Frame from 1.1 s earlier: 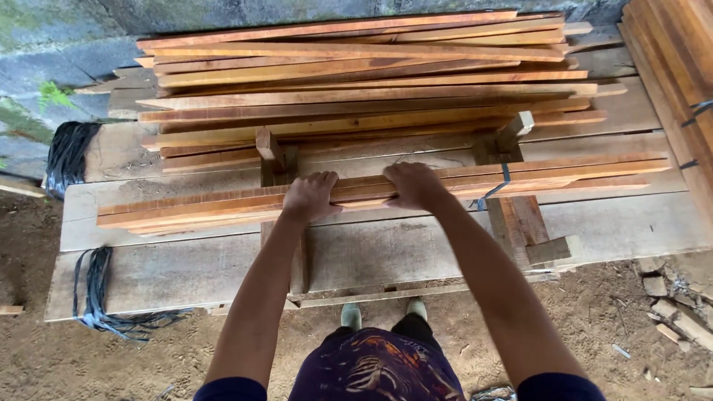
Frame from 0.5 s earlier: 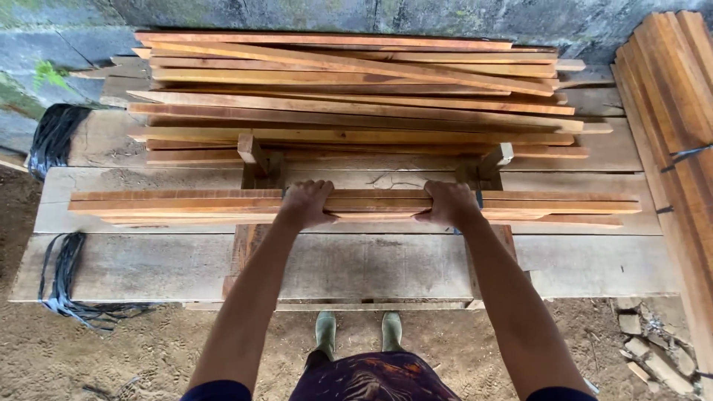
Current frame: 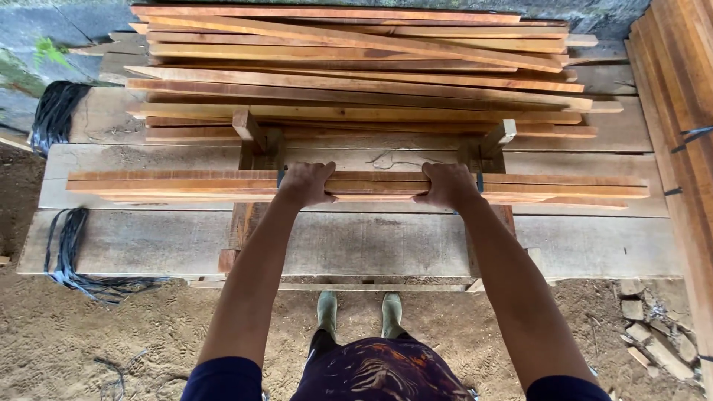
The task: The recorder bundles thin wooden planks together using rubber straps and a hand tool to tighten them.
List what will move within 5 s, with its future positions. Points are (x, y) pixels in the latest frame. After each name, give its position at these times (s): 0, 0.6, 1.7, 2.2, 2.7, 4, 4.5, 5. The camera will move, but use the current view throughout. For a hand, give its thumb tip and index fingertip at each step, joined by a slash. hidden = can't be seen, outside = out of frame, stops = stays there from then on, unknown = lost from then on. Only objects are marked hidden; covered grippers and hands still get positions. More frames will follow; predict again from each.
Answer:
strapped bundle of thin wooden planks: (362, 187) (359, 214) (366, 190) (362, 192) (359, 193) (366, 178) (364, 145) (364, 147)
left hand: (330, 201)/(328, 173) (326, 227)/(325, 195) (335, 210)/(324, 179) (332, 203)/(331, 177) (303, 188)/(300, 169) (293, 197)/(315, 163) (287, 152)/(289, 131) (316, 156)/(313, 131)
right hand: (415, 202)/(429, 181) (412, 225)/(424, 201) (398, 205)/(412, 181) (369, 208)/(372, 180) (415, 197)/(431, 172) (449, 195)/(432, 167) (462, 151)/(461, 147) (435, 156)/(443, 137)

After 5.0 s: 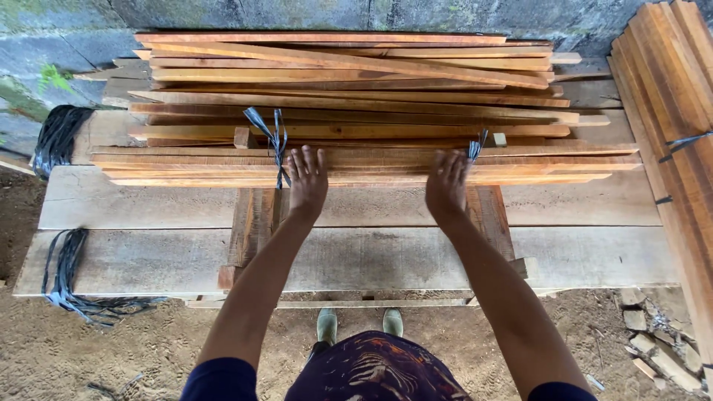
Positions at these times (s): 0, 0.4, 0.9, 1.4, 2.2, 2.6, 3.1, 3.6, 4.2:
strapped bundle of thin wooden planks: (365, 165) (371, 168) (372, 167) (372, 174) (374, 217) (373, 207) (370, 204) (368, 207) (371, 215)
left hand: (318, 174)/(316, 149) (356, 174)/(364, 148) (316, 176)/(330, 148) (324, 190)/(323, 166) (323, 231)/(322, 205) (322, 216)/(320, 184) (322, 212)/(318, 188) (339, 226)/(336, 223) (323, 233)/(323, 239)
right hand: (436, 172)/(443, 154) (377, 185)/(369, 156) (436, 185)/(431, 151) (429, 188)/(428, 165) (429, 230)/(432, 202) (420, 208)/(432, 180) (417, 204)/(427, 182) (412, 207)/(414, 189) (378, 185)/(400, 206)

